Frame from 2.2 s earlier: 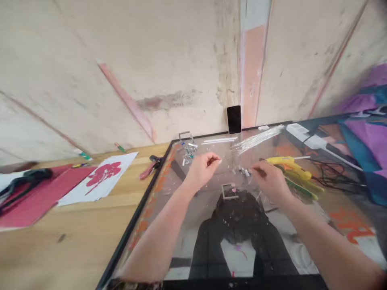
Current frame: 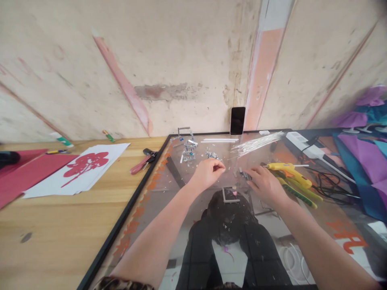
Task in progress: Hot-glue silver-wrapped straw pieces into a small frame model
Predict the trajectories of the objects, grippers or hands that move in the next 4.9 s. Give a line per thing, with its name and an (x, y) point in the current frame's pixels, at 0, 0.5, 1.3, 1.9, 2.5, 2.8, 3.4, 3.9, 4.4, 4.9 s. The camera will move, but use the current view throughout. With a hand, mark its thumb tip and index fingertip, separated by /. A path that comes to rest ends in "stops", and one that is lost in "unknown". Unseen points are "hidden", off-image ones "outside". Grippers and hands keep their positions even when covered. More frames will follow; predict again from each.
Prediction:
bunch of short silver straw pieces: (244, 175) (246, 171) (242, 174) (240, 174) (241, 174) (241, 174) (239, 174) (241, 176) (241, 174) (237, 172)
left hand: (223, 169)/(225, 172) (231, 173)/(232, 174) (240, 179)/(241, 169) (238, 177)/(238, 168) (239, 180)/(241, 169) (238, 181)/(240, 170) (238, 180)/(239, 170) (240, 183)/(244, 173) (237, 181)/(240, 170) (234, 178)/(236, 169)
right hand: (251, 181)/(244, 171) (251, 175)/(248, 169) (246, 180)/(243, 167) (246, 178)/(244, 172) (251, 175)/(248, 169) (251, 177)/(249, 169) (254, 171)/(250, 170) (244, 179)/(246, 178) stops

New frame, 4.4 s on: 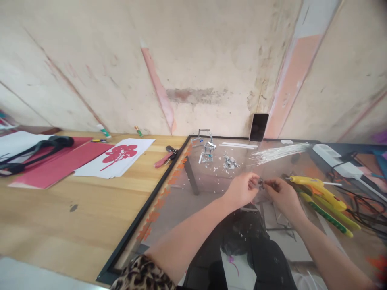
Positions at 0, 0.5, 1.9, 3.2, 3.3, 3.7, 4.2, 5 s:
left hand: (257, 191)/(261, 180) (254, 187)/(256, 178) (242, 169)/(245, 173) (246, 210)/(246, 187) (247, 211)/(247, 187) (247, 212)/(248, 187) (246, 209)/(248, 188) (244, 209)/(247, 185)
right hand: (265, 186)/(265, 184) (264, 186)/(264, 176) (275, 195)/(268, 187) (277, 200)/(274, 202) (276, 200)/(273, 202) (274, 196)/(274, 200) (267, 202)/(264, 203) (263, 206)/(258, 197)

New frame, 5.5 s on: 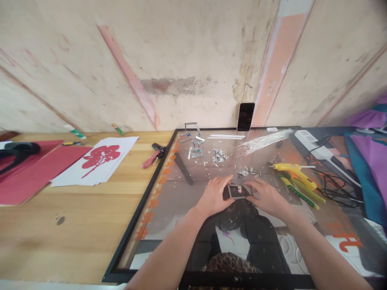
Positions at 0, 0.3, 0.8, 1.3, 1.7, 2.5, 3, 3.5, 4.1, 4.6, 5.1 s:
small square frame of silver straws: (237, 191) (237, 192) (237, 191) (236, 191) (236, 191) (236, 191) (237, 194) (239, 194) (238, 196) (236, 194) (202, 170)
left hand: (232, 199)/(234, 177) (234, 200)/(234, 177) (234, 196)/(232, 177) (230, 190)/(231, 184) (230, 190)/(230, 186) (230, 190)/(231, 186) (232, 191)/(231, 186) (233, 199)/(234, 193) (232, 203)/(235, 196) (229, 199)/(232, 192) (200, 176)/(199, 169)
right hand: (250, 196)/(245, 185) (250, 196)/(245, 186) (251, 191)/(244, 188) (246, 187)/(244, 189) (247, 189)/(245, 190) (249, 188)/(243, 187) (251, 191)/(246, 192) (254, 195)/(249, 194) (250, 201)/(247, 199) (247, 199)/(246, 197) (250, 194)/(247, 191)

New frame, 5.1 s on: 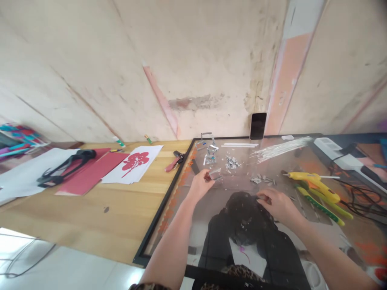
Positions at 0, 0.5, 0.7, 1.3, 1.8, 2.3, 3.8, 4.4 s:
small square frame of silver straws: (215, 175) (199, 162) (197, 158) (200, 151) stops
left hand: (213, 181)/(213, 174) (200, 167)/(198, 161) (199, 163)/(196, 157) (198, 157)/(197, 151) (199, 154)/(198, 152) (199, 153)/(198, 152) (193, 150)/(191, 151) (217, 178)/(212, 184)

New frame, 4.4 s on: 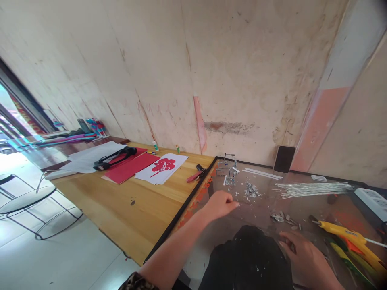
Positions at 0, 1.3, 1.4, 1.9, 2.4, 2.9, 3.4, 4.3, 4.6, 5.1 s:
bunch of short silver straw pieces: (281, 218) (281, 218) (281, 218) (281, 218) (281, 218) (281, 218) (281, 218) (281, 218) (281, 219) (272, 206)
short white glue stick: (225, 180) (236, 199) (238, 202) (289, 236) (282, 200) (269, 183) (267, 181) (263, 178) stops
right hand: (285, 243)/(280, 239) (286, 241)/(281, 237) (280, 242)/(275, 237) (295, 235)/(291, 238) (292, 234)/(287, 226) (292, 241)/(284, 229) (291, 240)/(283, 229) (315, 231)/(309, 225) (310, 234)/(302, 228) (301, 237)/(290, 228)

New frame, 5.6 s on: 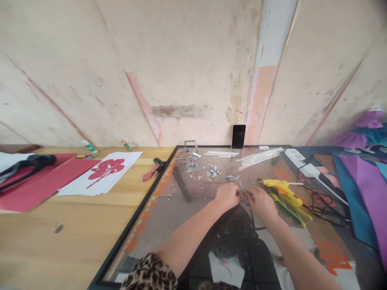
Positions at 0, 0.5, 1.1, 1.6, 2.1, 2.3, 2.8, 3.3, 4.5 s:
short silver straw piece: hidden (241, 192) (227, 208) (229, 209) (227, 207) (227, 206) (225, 199) hidden hidden
left hand: (243, 197)/(239, 196) (228, 196)/(227, 196) (219, 213)/(219, 213) (221, 210)/(222, 212) (227, 212)/(227, 207) (226, 210)/(225, 209) (221, 203)/(218, 203) (215, 201)/(212, 202) (212, 210)/(214, 209)
right hand: (250, 195)/(247, 193) (247, 195)/(245, 194) (233, 209)/(230, 211) (235, 208)/(233, 211) (233, 207)/(232, 211) (233, 205)/(232, 209) (237, 198)/(235, 199) (250, 198)/(248, 199) (222, 212)/(222, 210)

